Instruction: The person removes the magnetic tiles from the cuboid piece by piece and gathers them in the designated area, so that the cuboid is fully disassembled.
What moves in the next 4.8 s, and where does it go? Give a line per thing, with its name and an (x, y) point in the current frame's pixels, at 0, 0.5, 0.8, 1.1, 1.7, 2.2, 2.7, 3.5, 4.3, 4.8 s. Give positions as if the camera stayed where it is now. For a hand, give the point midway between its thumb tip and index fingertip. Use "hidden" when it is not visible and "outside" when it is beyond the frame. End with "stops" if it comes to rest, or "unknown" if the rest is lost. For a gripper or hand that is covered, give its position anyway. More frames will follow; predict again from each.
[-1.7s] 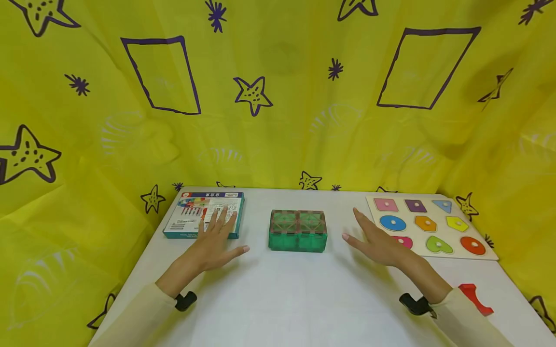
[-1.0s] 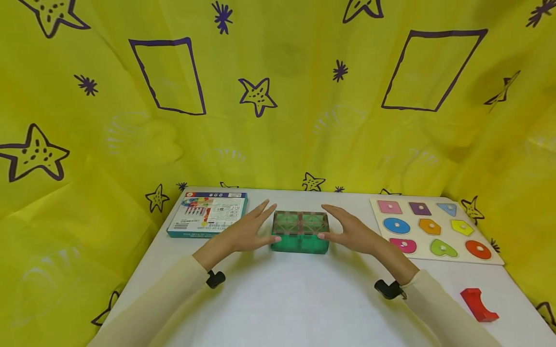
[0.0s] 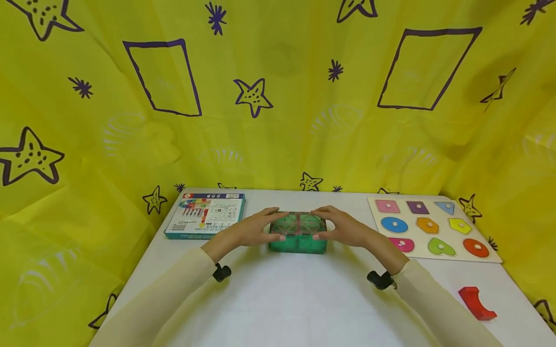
pink square magnetic tile: (311, 224) (311, 223) (311, 223) (311, 223) (313, 224) (315, 218) (335, 202) (352, 213) (356, 211) (356, 209)
right hand: (316, 225) (316, 225) (316, 225) (316, 225) (317, 225) (320, 220) (341, 204) (357, 213) (362, 217) (364, 215)

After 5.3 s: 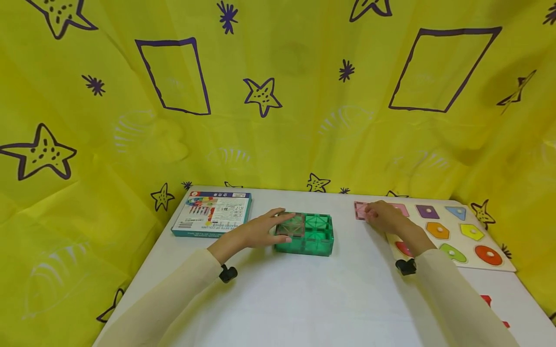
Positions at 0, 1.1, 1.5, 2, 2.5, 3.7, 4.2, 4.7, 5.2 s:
green square magnetic tile: (332, 234) (332, 234) (332, 234) (335, 235) (340, 238) (371, 232) stops
right hand: (369, 216) (333, 222) (334, 223) (343, 227) (351, 231) (386, 227) (384, 229) (389, 227) (385, 224)

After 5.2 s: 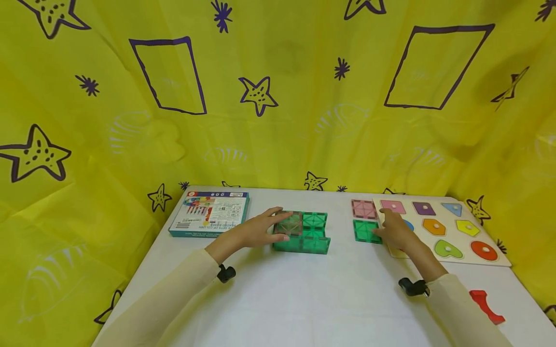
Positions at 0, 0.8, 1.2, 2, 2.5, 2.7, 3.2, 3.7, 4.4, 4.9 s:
green square magnetic tile: (315, 246) (315, 246) (315, 246) (314, 245) (315, 247) (315, 248) (314, 250) (316, 252) (357, 257) (374, 258)
right hand: (382, 222) (327, 228) (321, 240) (320, 243) (320, 244) (320, 245) (320, 248) (322, 249) (362, 246) (378, 245)

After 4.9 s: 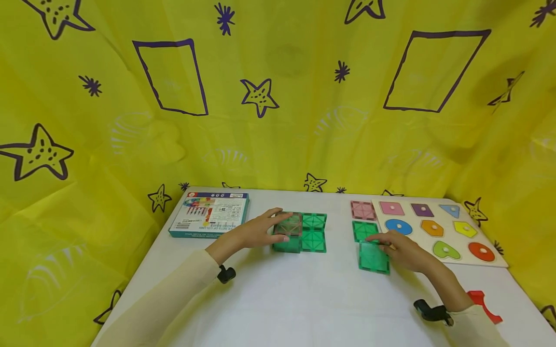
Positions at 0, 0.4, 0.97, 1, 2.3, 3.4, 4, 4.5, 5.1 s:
green square magnetic tile: (314, 221) (314, 221) (314, 221) (314, 221) (312, 220) (313, 221) (319, 219) (330, 221) (365, 228)
right hand: (377, 246) (376, 247) (367, 240) (365, 238) (316, 217) (316, 217) (324, 213) (336, 213) (374, 221)

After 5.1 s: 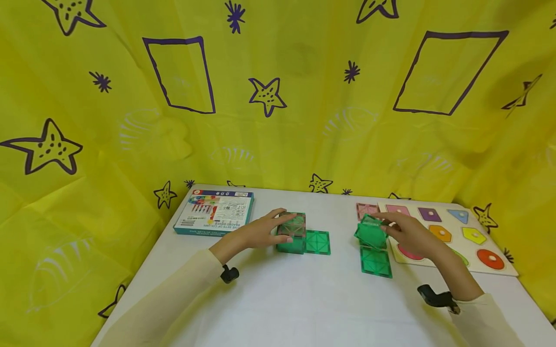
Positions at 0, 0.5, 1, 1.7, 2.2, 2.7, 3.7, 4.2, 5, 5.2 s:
green square magnetic tile: (371, 231) (410, 270) (421, 280) (422, 282) (424, 278) stops
green square magnetic tile: (318, 242) (318, 242) (318, 242) (318, 242) (318, 242) (318, 242) (320, 242) (333, 221) (339, 207) (340, 208)
right hand: (381, 224) (415, 255) (425, 265) (422, 268) (389, 245) (326, 240) (323, 243) (337, 222) (346, 211) (346, 213)

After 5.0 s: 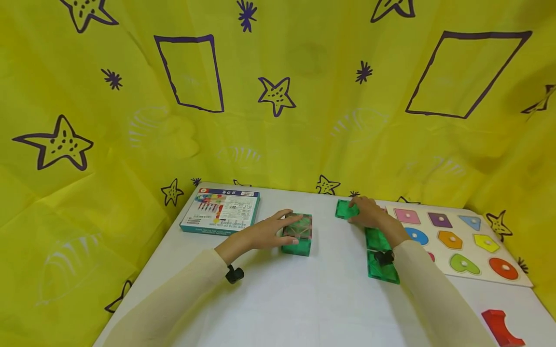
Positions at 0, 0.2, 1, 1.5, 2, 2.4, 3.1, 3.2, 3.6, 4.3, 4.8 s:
pink square magnetic tile: (298, 226) (298, 226) (298, 226) (298, 226) (298, 225) (298, 225) (300, 225) (300, 225) (313, 221) (348, 229) (347, 231)
right hand: (354, 214) (354, 216) (326, 209) (312, 215) (305, 222) (305, 226) (307, 224) (308, 224) (321, 220) (356, 230) (356, 233)

